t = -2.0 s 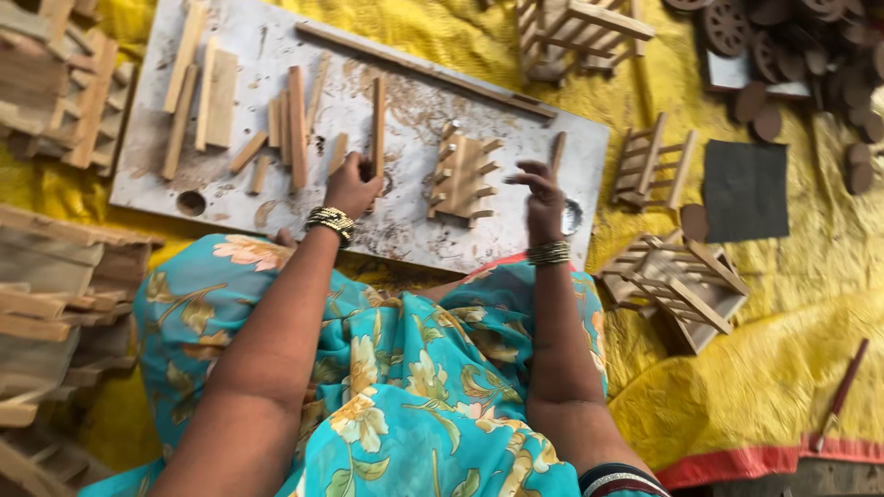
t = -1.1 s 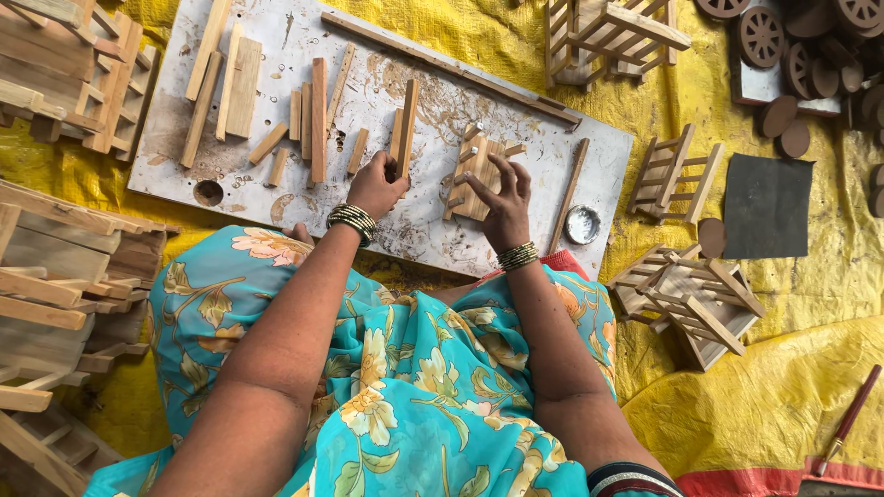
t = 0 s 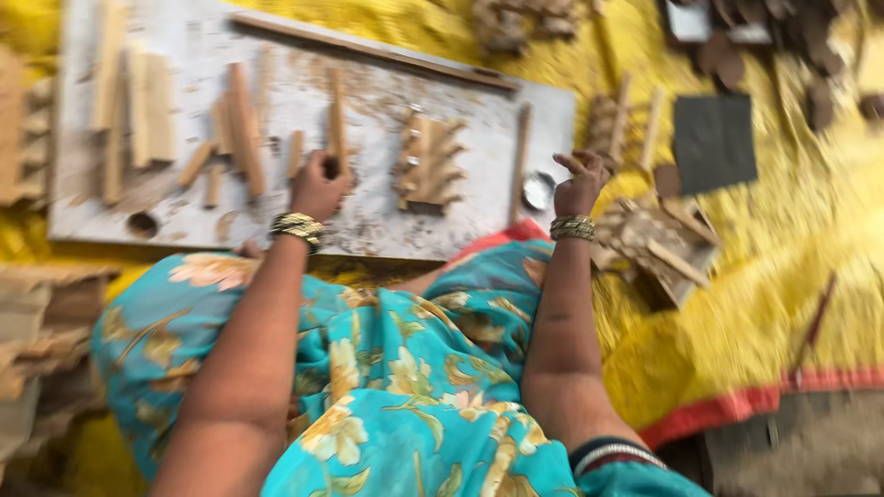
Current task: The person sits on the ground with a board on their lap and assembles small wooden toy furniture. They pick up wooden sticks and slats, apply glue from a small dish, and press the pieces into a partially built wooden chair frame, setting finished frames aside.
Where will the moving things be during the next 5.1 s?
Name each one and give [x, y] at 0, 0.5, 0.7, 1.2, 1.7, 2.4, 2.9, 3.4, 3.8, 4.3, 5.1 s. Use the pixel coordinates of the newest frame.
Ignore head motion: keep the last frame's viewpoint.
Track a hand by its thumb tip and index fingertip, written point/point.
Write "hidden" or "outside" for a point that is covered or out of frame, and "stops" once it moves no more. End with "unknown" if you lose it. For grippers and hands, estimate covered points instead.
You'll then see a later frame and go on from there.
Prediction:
flat wooden stick: [338, 127] [331, 136] [335, 134] [337, 126] [341, 126] [343, 124] [345, 121] [344, 120] [344, 119] [336, 143] [380, 127]
left hand: [351, 174]/[340, 165] [341, 173]/[329, 166] [344, 174]/[331, 165] [347, 173]/[334, 163] [351, 174]/[337, 165] [352, 173]/[339, 166] [354, 172]/[340, 163] [355, 171]/[342, 162] [356, 170]/[341, 160] [340, 186]/[325, 178] [377, 179]/[361, 170]
right hand: [576, 180]/[556, 156] [555, 207]/[540, 189] [559, 208]/[534, 187] [515, 186]/[505, 163] [450, 196]/[419, 188] [447, 209]/[413, 179] [443, 213]/[418, 184] [441, 214]/[414, 192] [449, 208]/[423, 185] [511, 185]/[497, 152] [502, 141]/[504, 112]

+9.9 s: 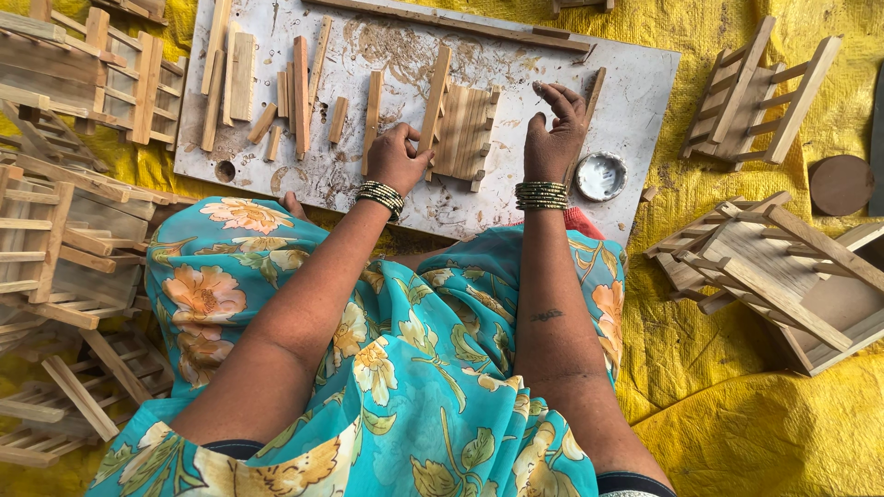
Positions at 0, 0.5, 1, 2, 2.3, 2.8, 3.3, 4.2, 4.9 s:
left hand: [430, 154]/[416, 142] [433, 154]/[417, 141] [433, 154]/[417, 141] [394, 113]/[397, 112] [408, 104]/[416, 80] [436, 104]/[441, 73] [444, 109]/[447, 76] [452, 113]/[452, 78] [449, 103]/[449, 66]
right hand: [540, 117]/[537, 88] [539, 117]/[535, 87] [539, 115]/[535, 86] [549, 121]/[552, 83] [496, 112]/[521, 74] [463, 104]/[489, 72] [460, 105]/[491, 72] [458, 102]/[489, 68] [456, 98]/[493, 63]

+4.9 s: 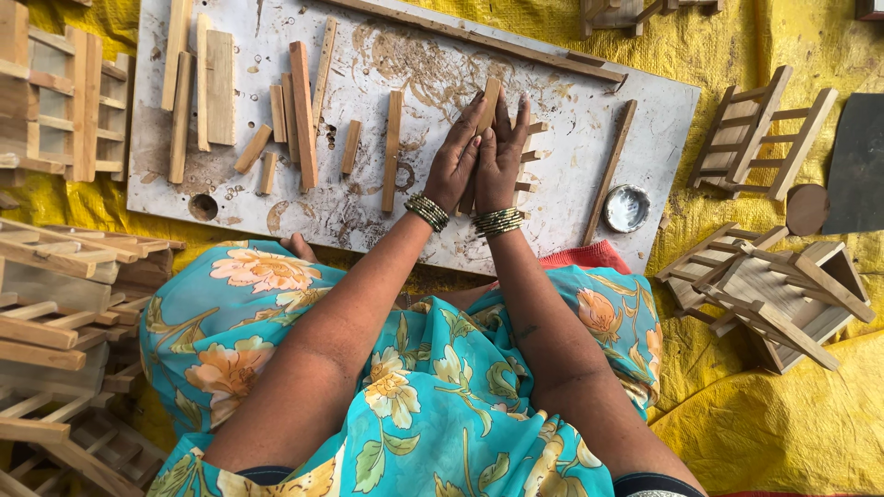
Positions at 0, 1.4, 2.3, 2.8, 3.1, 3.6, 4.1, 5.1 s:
flat wooden stick: [391, 152] [240, 171] [298, 148] [300, 151] [303, 152] [313, 146] [316, 141] [315, 139]
left hand: [482, 133]/[484, 93] [278, 190]/[268, 175] [323, 178]/[307, 165] [321, 181]/[308, 167] [324, 182]/[310, 167] [330, 180]/[317, 168] stops
right hand: [486, 125]/[529, 90] [653, 219]/[688, 196] [623, 233]/[618, 188] [635, 226]/[620, 200] [661, 230]/[648, 197] [601, 177]/[610, 131] [574, 147]/[551, 111] [564, 159]/[553, 111]

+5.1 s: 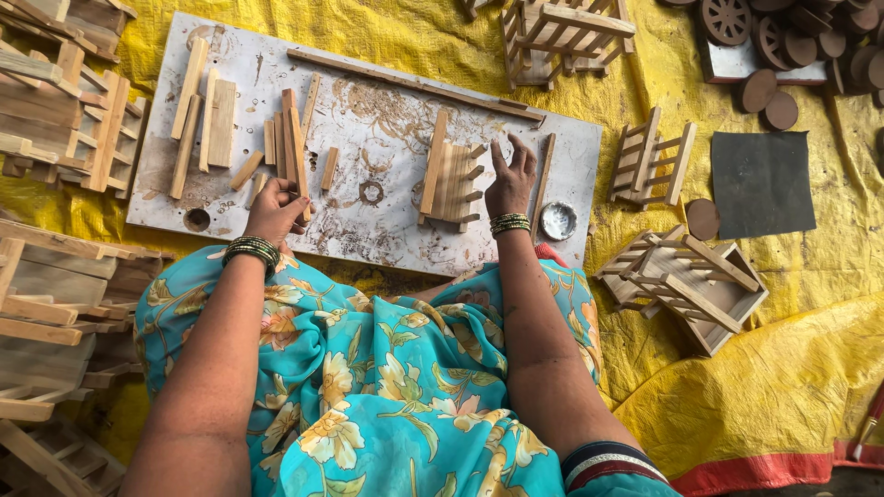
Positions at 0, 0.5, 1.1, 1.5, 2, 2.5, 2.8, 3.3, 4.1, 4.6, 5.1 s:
right hand: [505, 179]/[492, 141] [511, 169]/[483, 154] [508, 182]/[483, 161] [503, 185]/[482, 170] [501, 198]/[484, 162] [496, 203]/[477, 153] [499, 209]/[481, 163] [502, 201]/[476, 181] [519, 197]/[522, 158] [581, 238]/[566, 208] [569, 229]/[550, 211]

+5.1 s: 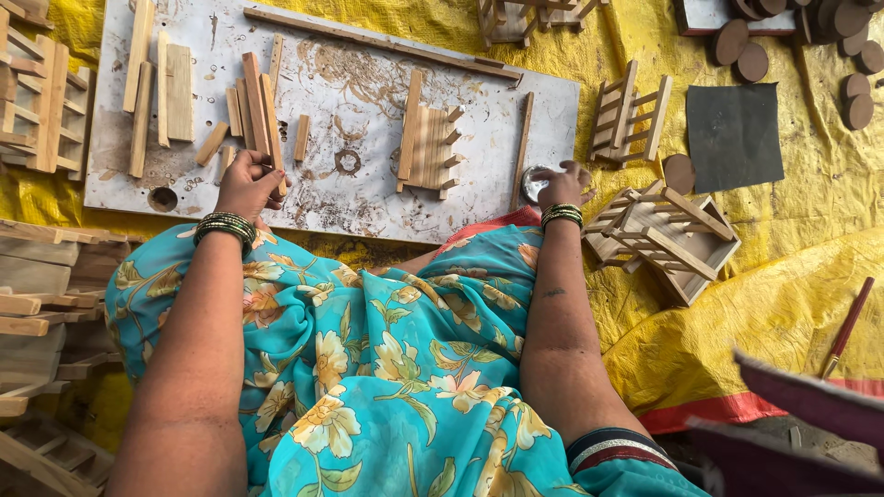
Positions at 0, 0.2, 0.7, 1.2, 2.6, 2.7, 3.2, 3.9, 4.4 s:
right hand: [551, 190]/[531, 174] [556, 177]/[545, 167] [553, 186]/[547, 176] [501, 172]/[475, 148] [491, 180]/[462, 162] [492, 182]/[464, 159] [491, 183]/[459, 160] [492, 188]/[460, 181] [482, 197]/[462, 178]

